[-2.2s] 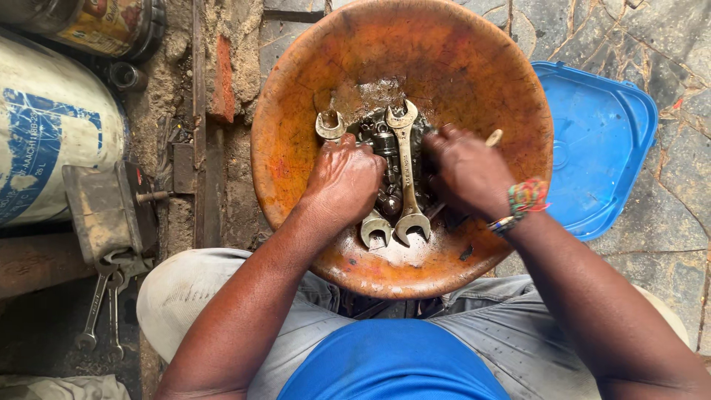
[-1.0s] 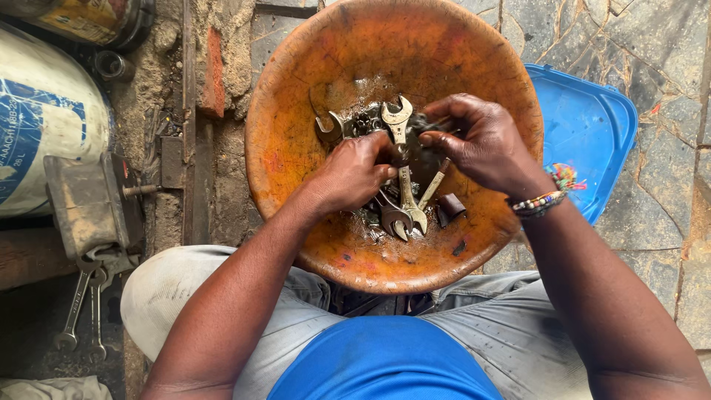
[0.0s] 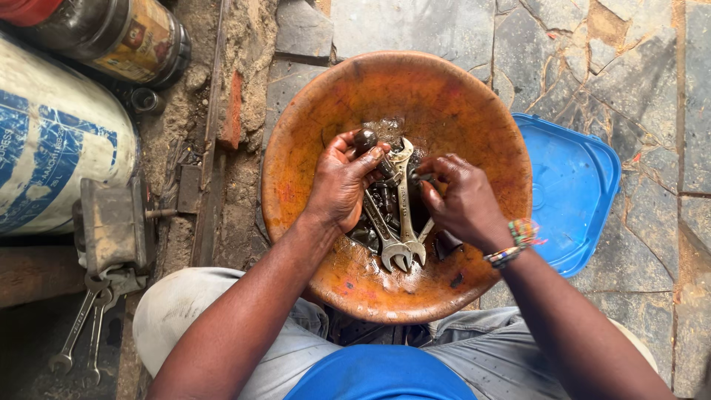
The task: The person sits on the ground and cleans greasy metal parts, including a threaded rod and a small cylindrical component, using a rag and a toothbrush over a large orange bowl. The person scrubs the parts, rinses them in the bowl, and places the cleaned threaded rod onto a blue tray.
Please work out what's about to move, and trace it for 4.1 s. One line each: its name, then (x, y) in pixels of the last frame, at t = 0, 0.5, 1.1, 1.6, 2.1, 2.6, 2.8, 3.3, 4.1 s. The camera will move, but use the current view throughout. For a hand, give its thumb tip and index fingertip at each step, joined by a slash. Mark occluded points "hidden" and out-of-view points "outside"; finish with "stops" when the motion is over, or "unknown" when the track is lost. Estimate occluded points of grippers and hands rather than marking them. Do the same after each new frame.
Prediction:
dark threaded metal rod with ball end: (375, 153) (387, 158) (389, 160) (392, 162) (390, 165) (383, 159) (385, 161) (387, 164) (388, 171)
left hand: (377, 150)/(366, 133) (391, 164)/(384, 142) (394, 165)/(384, 148) (393, 167)/(383, 152) (395, 167)/(386, 156) (383, 158)/(374, 152) (388, 161)/(378, 155) (389, 163)/(381, 157) (394, 172)/(388, 165)
right hand: (424, 177)/(424, 166) (437, 156)/(422, 159) (442, 155)/(425, 154) (443, 156)/(429, 149) (432, 167)/(420, 156) (435, 169)/(425, 149) (428, 159)/(419, 176) (435, 150)/(418, 147) (428, 167)/(418, 175)

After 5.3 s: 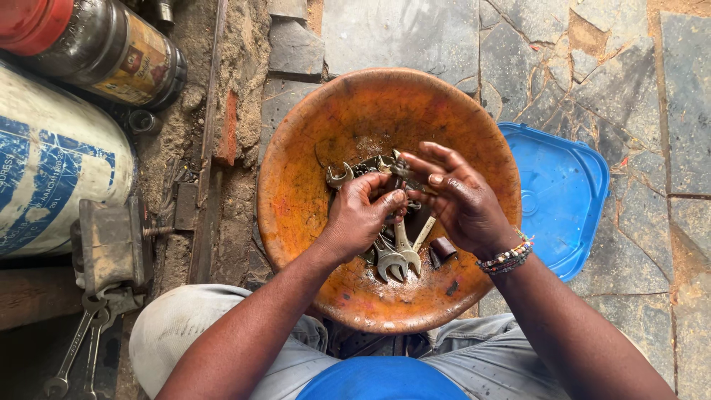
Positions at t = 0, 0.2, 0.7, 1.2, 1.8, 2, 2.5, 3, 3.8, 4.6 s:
dark threaded metal rod with ball end: (393, 191) (387, 188) (384, 188) (395, 188) (393, 198) (396, 197) (400, 199) (403, 200) stops
small metal nut: (399, 171) (386, 164) (384, 164) (398, 172) (396, 179) (401, 175) (404, 178) (406, 175) (410, 180) (409, 185)
left hand: (404, 194)/(409, 189) (394, 187)/(393, 184) (395, 191)/(395, 186) (402, 194)/(398, 185) (402, 199)/(408, 199) (402, 196)/(411, 196) (402, 195)/(414, 196) (405, 199)/(417, 201) (409, 202)/(419, 202) (411, 212)/(416, 209)
right hand: (435, 175)/(418, 153) (445, 176)/(418, 150) (451, 162)/(424, 153) (453, 157)/(424, 154) (426, 174)/(428, 156) (423, 172)/(420, 159) (430, 166)/(434, 157) (426, 174)/(427, 166) (433, 166)/(431, 156) (421, 180)/(416, 169)

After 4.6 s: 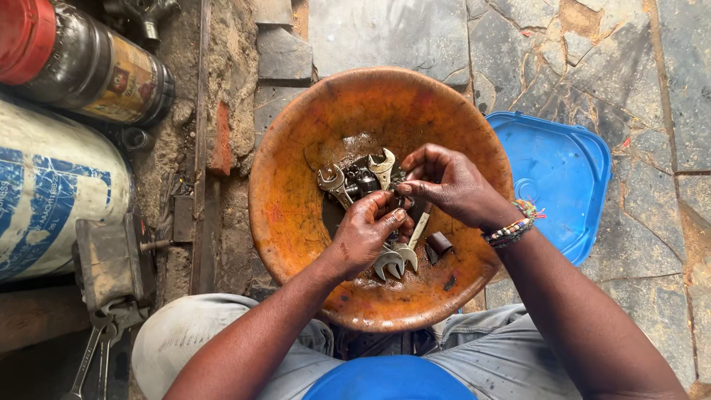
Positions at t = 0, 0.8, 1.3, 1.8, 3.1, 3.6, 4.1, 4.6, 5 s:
dark threaded metal rod with ball end: (394, 207) (397, 216) (398, 216) (397, 214) (390, 215) (389, 217) (384, 220) (346, 185) hidden
cream toothbrush: (423, 221) (423, 221) (423, 221) (423, 221) (423, 221) (423, 221) (423, 221) (432, 209) (440, 210)
left hand: (403, 213)/(409, 209) (401, 214)/(409, 208) (397, 214)/(403, 203) (398, 214)/(404, 207) (394, 211)/(395, 204) (395, 213)/(397, 204) (390, 210)/(391, 199) (343, 177)/(349, 169) (390, 212)/(387, 185)
right hand: (410, 181)/(405, 171) (411, 183)/(402, 175) (409, 186)/(402, 175) (405, 191)/(398, 186) (403, 191)/(393, 188) (401, 192)/(394, 190) (405, 176)/(397, 176) (423, 237)/(416, 233) (437, 222)/(418, 212)

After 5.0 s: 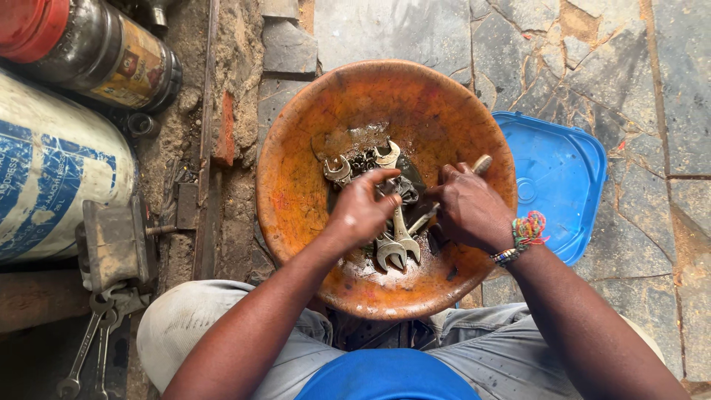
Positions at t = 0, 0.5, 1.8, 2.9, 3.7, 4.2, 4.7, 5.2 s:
cream toothbrush: (447, 198) (451, 179) (454, 191) (449, 180) (440, 183) (434, 190) (466, 179) (424, 186)
dark greasy rag: (402, 189) (386, 167) (356, 143) stops
left hand: (397, 199)/(394, 173) (380, 163)/(378, 147) (366, 184)/(378, 170) (358, 172)/(373, 166) (362, 174)/(372, 174) (360, 174)/(371, 178) (363, 175)/(373, 177) (362, 170)/(375, 170)
right hand: (443, 210)/(423, 200) (442, 197)/(428, 190) (449, 189)/(445, 190) (402, 168)/(410, 172) (408, 170)/(405, 173) (400, 178)/(408, 183) (424, 183)/(435, 185) (399, 177)/(402, 184)

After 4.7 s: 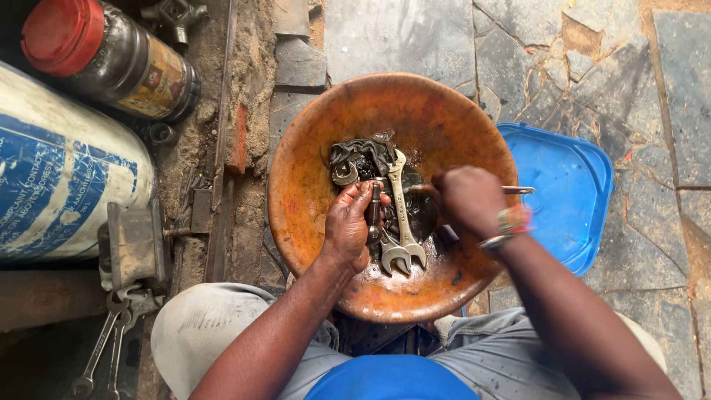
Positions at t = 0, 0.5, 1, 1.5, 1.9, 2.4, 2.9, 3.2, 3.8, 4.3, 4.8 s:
cream toothbrush: (469, 190) (428, 196) (450, 192) (443, 194) (435, 193) (442, 201) (428, 193) (432, 194) (448, 186) (429, 195) (427, 197)
right hand: (429, 195)/(439, 197) (403, 188)/(407, 194) (408, 185)/(412, 187) (413, 185)/(417, 187) (407, 189)/(413, 194) (411, 187)/(416, 188) (403, 192)/(416, 195) (408, 191)/(419, 194) (419, 184)/(427, 194) (396, 192)/(413, 197) (404, 194)/(409, 196)

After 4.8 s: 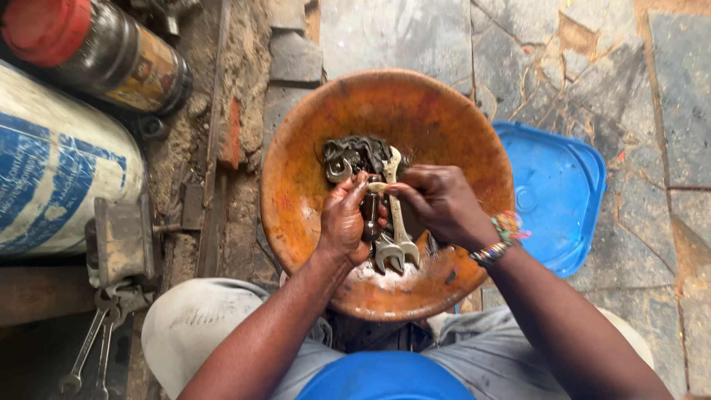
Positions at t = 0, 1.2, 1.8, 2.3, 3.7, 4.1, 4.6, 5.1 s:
cream toothbrush: (423, 193) (429, 194) (436, 186) (453, 194) (429, 191) (424, 195) (439, 192) (450, 207)
right hand: (400, 190)/(405, 192) (397, 192)/(404, 201) (403, 186)/(408, 187) (406, 183)/(419, 186) (399, 184)/(413, 189) (397, 188)/(411, 193) (403, 187)/(416, 192) (411, 201)/(433, 203)

